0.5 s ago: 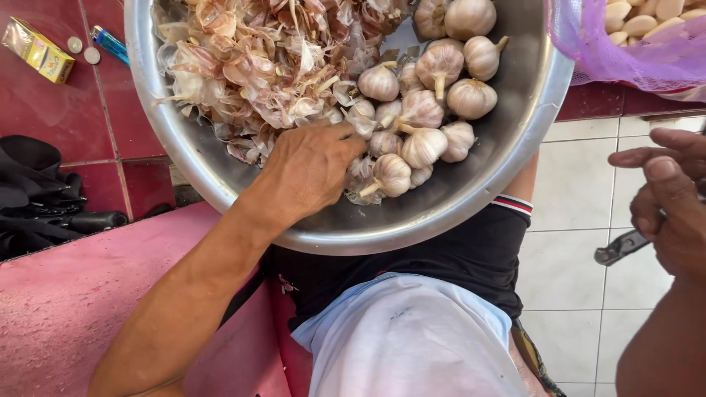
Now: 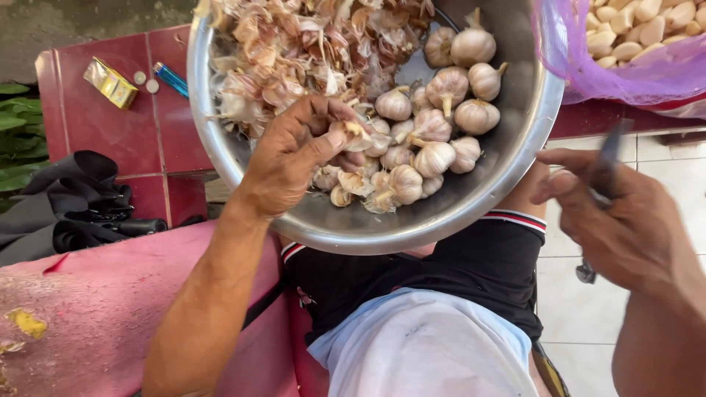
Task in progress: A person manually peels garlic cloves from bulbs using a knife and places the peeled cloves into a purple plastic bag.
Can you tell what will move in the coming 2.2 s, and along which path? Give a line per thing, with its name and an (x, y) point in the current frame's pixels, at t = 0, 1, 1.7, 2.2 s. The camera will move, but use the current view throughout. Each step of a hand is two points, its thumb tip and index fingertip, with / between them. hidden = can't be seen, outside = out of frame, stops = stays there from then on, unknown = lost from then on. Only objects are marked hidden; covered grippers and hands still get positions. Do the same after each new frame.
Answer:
small knife: (600, 193) (370, 202) (363, 205) (353, 214)
partial garlic bulb: (353, 135) (348, 172) (343, 188) (332, 199)
left hand: (343, 136)/(354, 118) (337, 183)/(339, 141) (332, 212)/(327, 180) (312, 224)/(310, 178)
right hand: (556, 172)/(539, 157) (371, 221)/(356, 145) (357, 222)/(356, 166) (358, 241)/(345, 171)

